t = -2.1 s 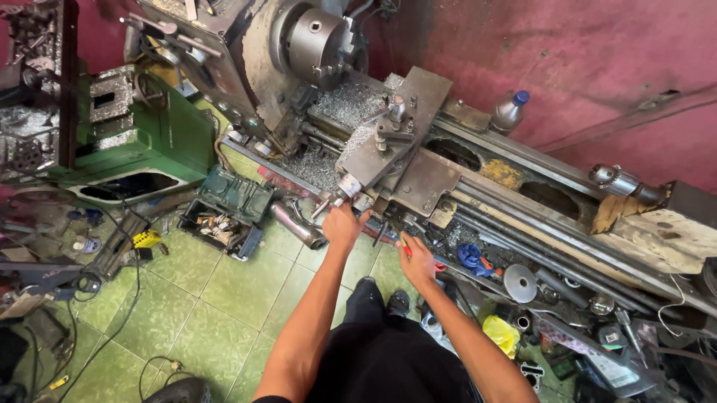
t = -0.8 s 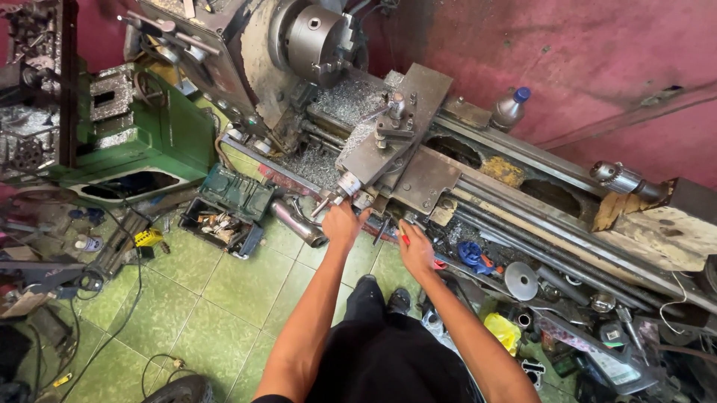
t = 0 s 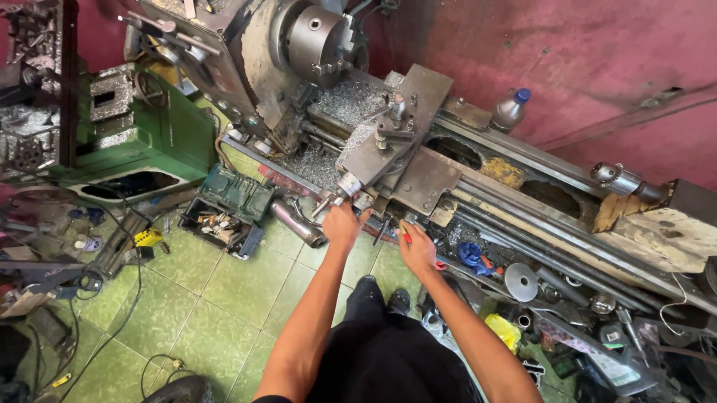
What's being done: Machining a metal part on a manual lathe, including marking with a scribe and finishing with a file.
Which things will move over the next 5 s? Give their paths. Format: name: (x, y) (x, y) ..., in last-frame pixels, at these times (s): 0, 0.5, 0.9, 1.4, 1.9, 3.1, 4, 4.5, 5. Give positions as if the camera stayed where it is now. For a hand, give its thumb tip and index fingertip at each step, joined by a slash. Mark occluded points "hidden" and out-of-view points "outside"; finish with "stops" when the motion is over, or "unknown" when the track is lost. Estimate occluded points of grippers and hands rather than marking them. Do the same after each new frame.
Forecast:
small red-handled brush: (407, 236) (406, 236) (403, 239) (404, 241) (403, 241) (406, 235) (413, 235) (426, 235) (427, 237)
right hand: (397, 233)/(398, 221) (395, 233)/(397, 221) (394, 238)/(395, 225) (394, 239)/(395, 227) (393, 238)/(394, 227) (396, 232)/(397, 220) (402, 230)/(404, 219) (413, 231)/(415, 220) (415, 232)/(417, 221)

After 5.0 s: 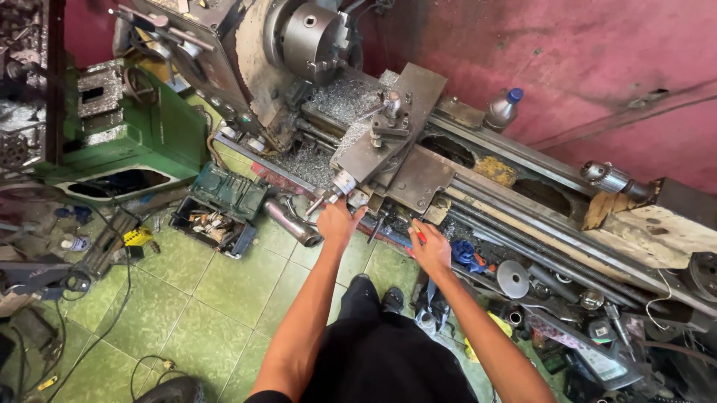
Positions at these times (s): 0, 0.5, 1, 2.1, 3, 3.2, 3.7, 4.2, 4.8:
small red-handled brush: (420, 235) (425, 234) (427, 233) (427, 228) (425, 228) (427, 230) (426, 228) (425, 224) (376, 183)
right hand: (408, 230)/(410, 220) (413, 229)/(414, 222) (417, 230)/(418, 223) (416, 225)/(419, 222) (411, 223)/(414, 219) (417, 226)/(419, 222) (416, 224)/(418, 221) (415, 220)/(417, 218) (369, 185)/(369, 173)

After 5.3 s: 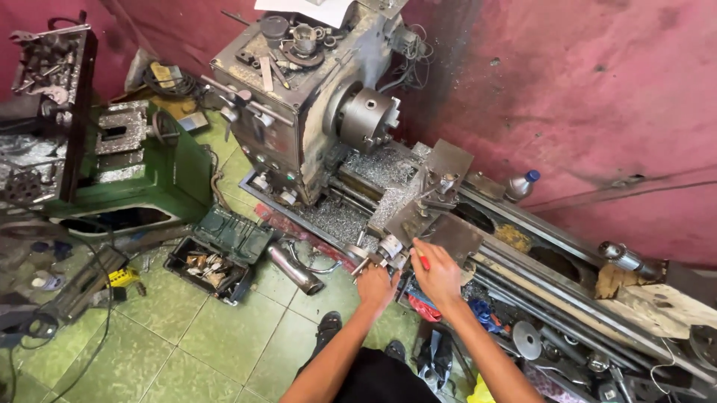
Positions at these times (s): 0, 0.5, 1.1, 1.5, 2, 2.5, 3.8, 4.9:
small red-handled brush: (420, 253) (410, 243) (402, 218) (398, 204) (400, 198) (395, 195) (401, 200) (402, 197)
left hand: (403, 279)/(384, 280) (393, 275)/(382, 279) (390, 277)/(382, 281) (389, 277)/(380, 281) (389, 276)/(380, 281) (392, 278)/(381, 282) (381, 291)/(372, 268) (404, 237)/(389, 234)
right hand: (410, 251)/(411, 244) (403, 246)/(402, 238) (397, 223)/(398, 215) (394, 211)/(394, 199) (395, 203)/(395, 194) (390, 202)/(388, 196) (397, 206)/(396, 197) (399, 204)/(398, 198)

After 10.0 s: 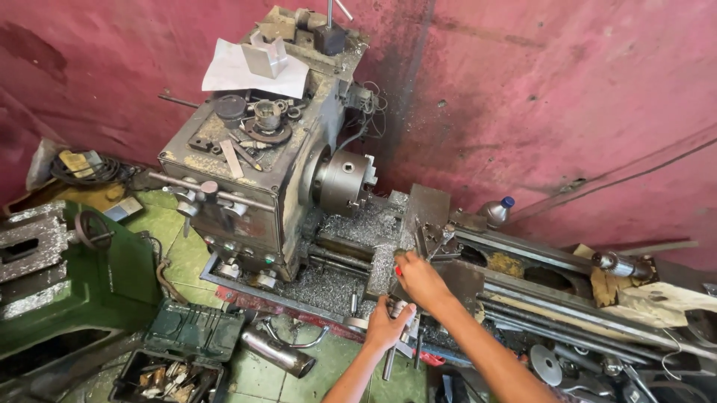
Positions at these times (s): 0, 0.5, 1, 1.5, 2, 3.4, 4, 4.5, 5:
small red-handled brush: (398, 266) (398, 266) (403, 254) (402, 252) (403, 250) (402, 248) (404, 249) (399, 248) (405, 247)
right hand: (402, 274)/(397, 262) (401, 271)/(397, 256) (399, 261)/(401, 250) (395, 254)/(398, 247) (392, 254)/(406, 265) (438, 258)/(397, 245) (438, 253)/(399, 247) (426, 256)/(398, 251) (422, 253)/(408, 245)

